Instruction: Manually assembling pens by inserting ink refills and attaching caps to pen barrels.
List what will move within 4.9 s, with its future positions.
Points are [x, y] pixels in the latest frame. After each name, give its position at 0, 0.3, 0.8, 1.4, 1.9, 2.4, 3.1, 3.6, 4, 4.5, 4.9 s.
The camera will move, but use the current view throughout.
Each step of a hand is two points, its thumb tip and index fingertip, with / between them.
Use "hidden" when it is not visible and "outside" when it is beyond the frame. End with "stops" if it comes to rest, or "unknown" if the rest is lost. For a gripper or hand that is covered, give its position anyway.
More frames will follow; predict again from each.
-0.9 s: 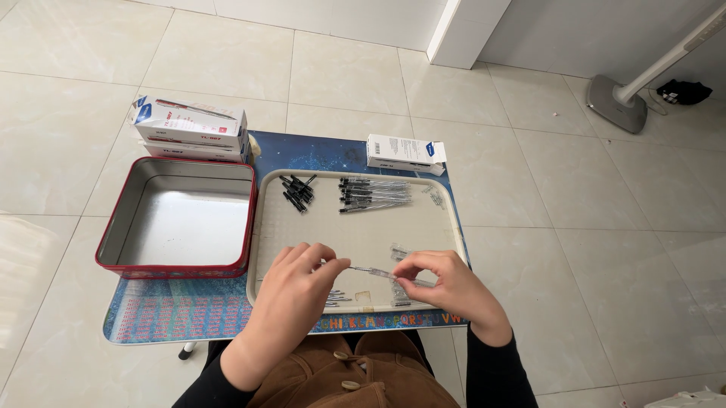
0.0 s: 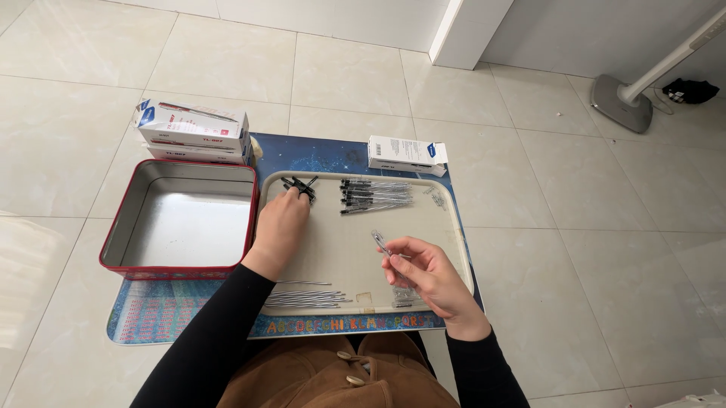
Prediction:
clear pen barrel: [390, 257] [383, 260] [385, 261] [380, 267] [378, 268] [376, 268] [376, 267] [373, 271] [378, 189] hidden hidden
black pen cap: hidden hidden [294, 218] [345, 241] [344, 240] [344, 239] [358, 248] [364, 263] [355, 188] hidden hidden
left hand: [287, 214]/[296, 212] [287, 223]/[290, 217] [287, 233]/[287, 224] [335, 238]/[343, 230] [332, 235]/[343, 228] [330, 231]/[336, 227] [343, 234]/[348, 229] [353, 256]/[354, 245] [319, 238]/[322, 231] [300, 257]/[304, 252] [302, 285]/[301, 286]
right hand: [392, 260]/[383, 255] [383, 262]/[373, 262] [384, 259]/[372, 261] [378, 265]/[364, 268] [378, 267]/[364, 267] [377, 268]/[363, 268] [374, 267]/[361, 265] [371, 265]/[357, 264] [387, 194]/[382, 186] [406, 177]/[405, 171] [453, 204]/[452, 201]

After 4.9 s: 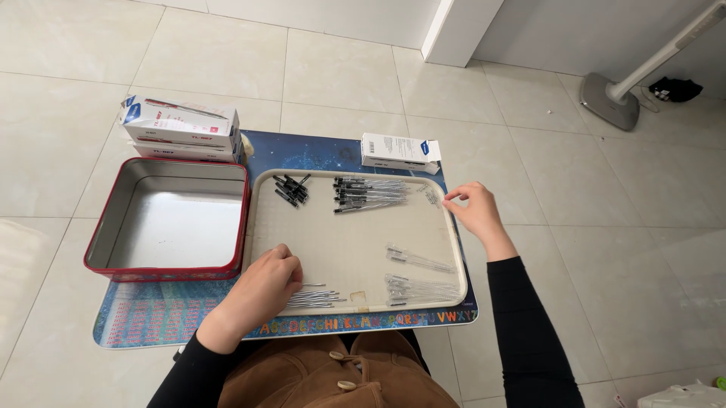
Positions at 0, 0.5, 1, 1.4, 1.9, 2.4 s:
thin ink refill: [304, 284] [305, 277] [312, 264] [371, 276] [371, 273] [336, 257]
small metal spring: hidden [437, 203] [432, 195] [393, 259] [386, 260] [354, 244]
left hand: [296, 285]/[294, 286] [297, 276]/[293, 282] [302, 268]/[305, 267] [366, 288]/[385, 267] [365, 283]/[382, 269] [333, 266]/[349, 253]
right hand: [447, 202]/[445, 199] [440, 206]/[441, 206] [437, 198]/[433, 195] [401, 253]/[397, 249] [393, 258]/[388, 258] [456, 244]/[449, 238]

